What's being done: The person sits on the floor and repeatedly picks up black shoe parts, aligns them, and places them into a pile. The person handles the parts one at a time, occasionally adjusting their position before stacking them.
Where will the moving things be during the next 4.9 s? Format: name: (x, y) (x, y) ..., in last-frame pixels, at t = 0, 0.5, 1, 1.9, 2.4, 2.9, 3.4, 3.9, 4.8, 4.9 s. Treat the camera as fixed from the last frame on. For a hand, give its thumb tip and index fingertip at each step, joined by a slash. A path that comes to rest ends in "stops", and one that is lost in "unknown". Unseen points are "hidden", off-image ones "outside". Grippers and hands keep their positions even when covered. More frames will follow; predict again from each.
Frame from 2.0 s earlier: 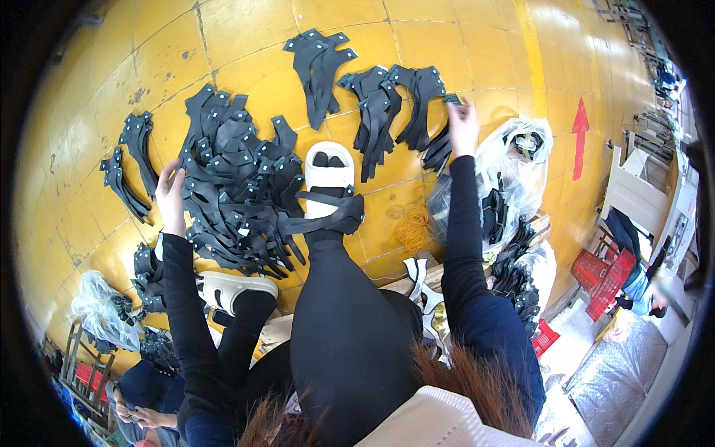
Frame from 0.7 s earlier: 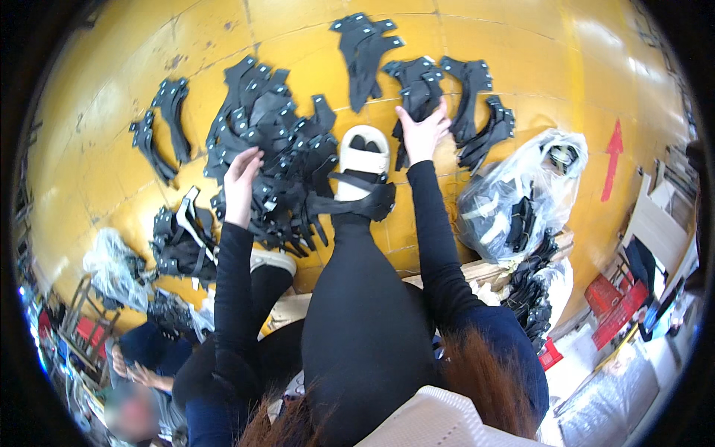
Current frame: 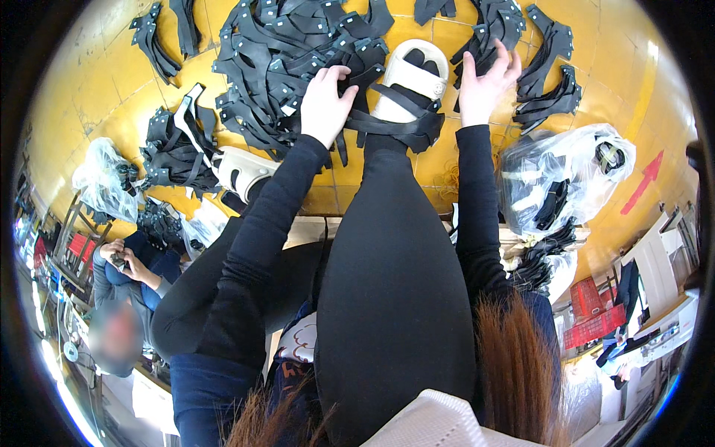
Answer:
bunch of black shoe parts: hidden hidden (362, 72) (289, 53) (305, 58) (323, 54) (304, 52) (307, 57) (230, 64) (225, 59)
left hand: (352, 88)/(346, 76) (367, 91)/(363, 85) (364, 76)/(358, 70) (312, 59)/(317, 63) (333, 65)/(335, 54) (357, 68)/(348, 71) (292, 38)/(305, 29) (308, 44)/(322, 35) (260, 49)/(269, 75) (253, 46)/(265, 69)
right hand: (466, 54)/(494, 42) (376, 55)/(368, 40) (373, 68)/(368, 58) (377, 43)/(372, 31) (373, 68)/(372, 62) (359, 54)/(357, 33) (346, 79)/(341, 60) (364, 33)/(356, 11) (318, 34)/(322, 19) (315, 38)/(319, 21)

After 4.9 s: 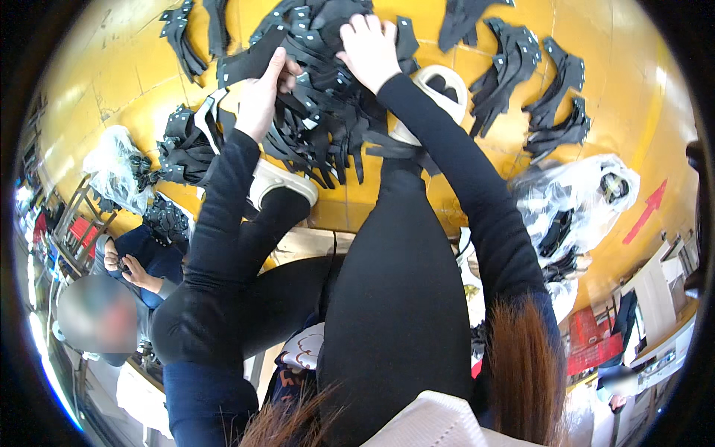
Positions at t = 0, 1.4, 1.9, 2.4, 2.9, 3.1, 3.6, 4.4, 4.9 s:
bunch of black shoe parts: (255, 61) (249, 143) (273, 152) (259, 128) (201, 139) (223, 126) (231, 121) (236, 133) (291, 176)
left hand: (284, 52)/(293, 76) (273, 148)/(274, 142) (298, 152)/(295, 124) (277, 134)/(284, 143) (214, 133)/(226, 142) (244, 126)/(245, 121) (252, 125)/(255, 119) (251, 142)/(256, 139) (285, 176)/(280, 176)
right hand: (342, 51)/(347, 35) outside (274, 165)/(250, 141) (278, 125)/(265, 108) (318, 78)/(288, 75) (318, 76)/(288, 74) (316, 78)/(287, 74) (313, 78)/(287, 75) (334, 104)/(328, 100)

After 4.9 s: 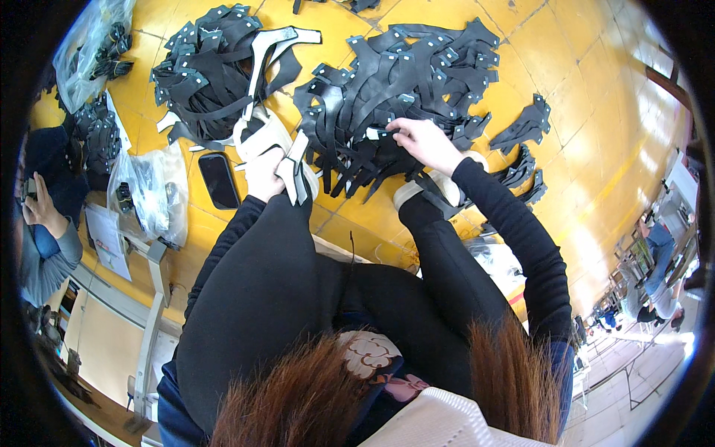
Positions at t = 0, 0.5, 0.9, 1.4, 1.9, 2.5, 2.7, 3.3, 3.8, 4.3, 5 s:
bunch of black shoe parts: (294, 168) (292, 167) (291, 166) (286, 166) (272, 129) (284, 115) (288, 117) (242, 165) (235, 164) (237, 157) (232, 159)
black shoe part: hidden hidden hidden hidden hidden (419, 92) (421, 88) (535, 126) stops
left hand: (287, 164)/(282, 161) (282, 160)/(277, 163) (285, 162)/(279, 162) (279, 160)/(277, 160) (291, 145)/(281, 149) (305, 130)/(281, 154) (304, 129)/(288, 154) (268, 170)/(263, 175) (286, 164)/(284, 169) (291, 160)/(288, 166) (256, 163)/(247, 157)
right hand: (399, 135)/(391, 126) (389, 137)/(381, 131) (370, 159)/(364, 154) (439, 85)/(448, 70) (436, 89)/(440, 76) (437, 89)/(443, 76) (436, 89)/(441, 75) (510, 92)/(511, 86) (494, 76)/(486, 63) (486, 85)/(485, 76) (477, 84)/(483, 77)

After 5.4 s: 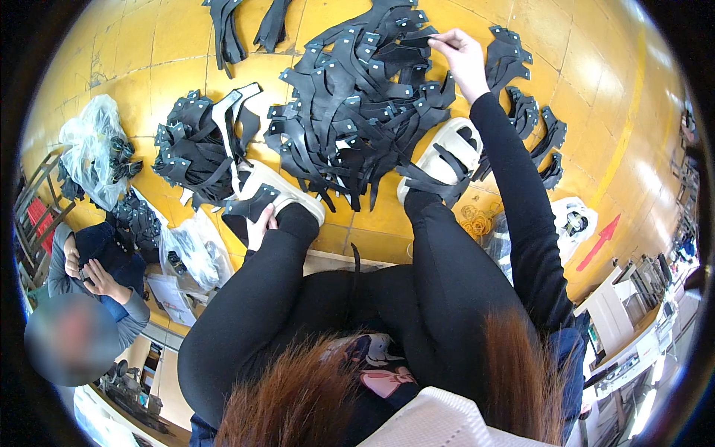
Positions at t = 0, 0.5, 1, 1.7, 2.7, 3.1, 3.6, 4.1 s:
bunch of black shoe parts: (248, 208) (245, 137) (275, 152) (262, 156) (276, 146) (274, 146) (279, 148) (282, 148)
black shoe part: (407, 49) (355, 126) hidden hidden hidden hidden hidden hidden
left hand: (270, 205)/(267, 209) (273, 147)/(283, 132) (303, 167)/(305, 168) (274, 166)/(273, 183) (299, 176)/(305, 154) (269, 150)/(283, 178) (296, 158)/(286, 176) (300, 159)/(291, 176)
right hand: (431, 43)/(434, 40) (372, 117)/(365, 107) (368, 57)/(369, 43) (399, 38)/(408, 36) (421, 77)/(418, 68) (439, 63)/(433, 55) (382, 90)/(377, 78) (428, 20)/(419, 13)

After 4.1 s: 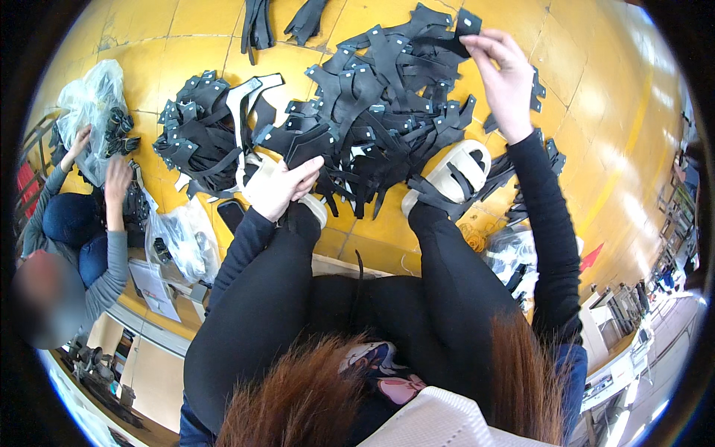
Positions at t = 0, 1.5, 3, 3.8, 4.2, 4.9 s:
black shoe part: hidden (429, 67) (403, 144) (393, 126) stops
black shoe part: hidden hidden hidden (432, 121) (432, 122) (452, 158)
right hand: (473, 47)/(466, 39) (456, 61)/(459, 58) (415, 116)/(399, 99) (448, 122)/(444, 116) (447, 125)/(445, 120) (459, 147)/(450, 136)

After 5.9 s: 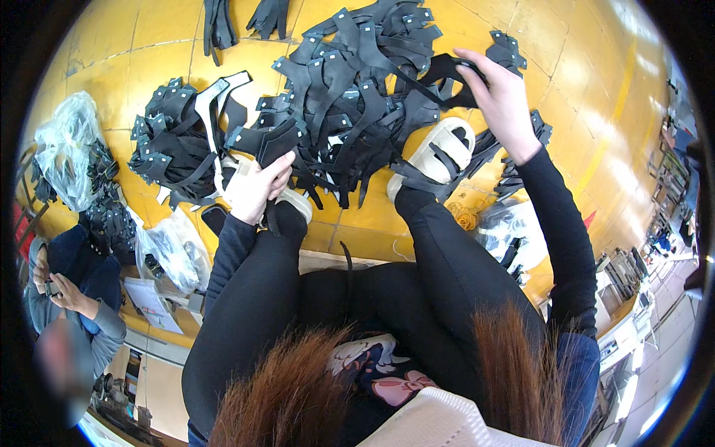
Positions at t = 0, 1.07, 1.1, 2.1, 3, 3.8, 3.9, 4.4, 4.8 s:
black shoe part: (447, 74) (444, 183) (445, 182) (426, 180) stops
right hand: (460, 69)/(457, 53) (462, 173)/(467, 165) (461, 172)/(467, 162) (444, 154)/(441, 140) (377, 129)/(367, 108) (383, 143)/(370, 122) (391, 129)/(385, 107) (392, 127)/(387, 101) (385, 110)/(388, 103)

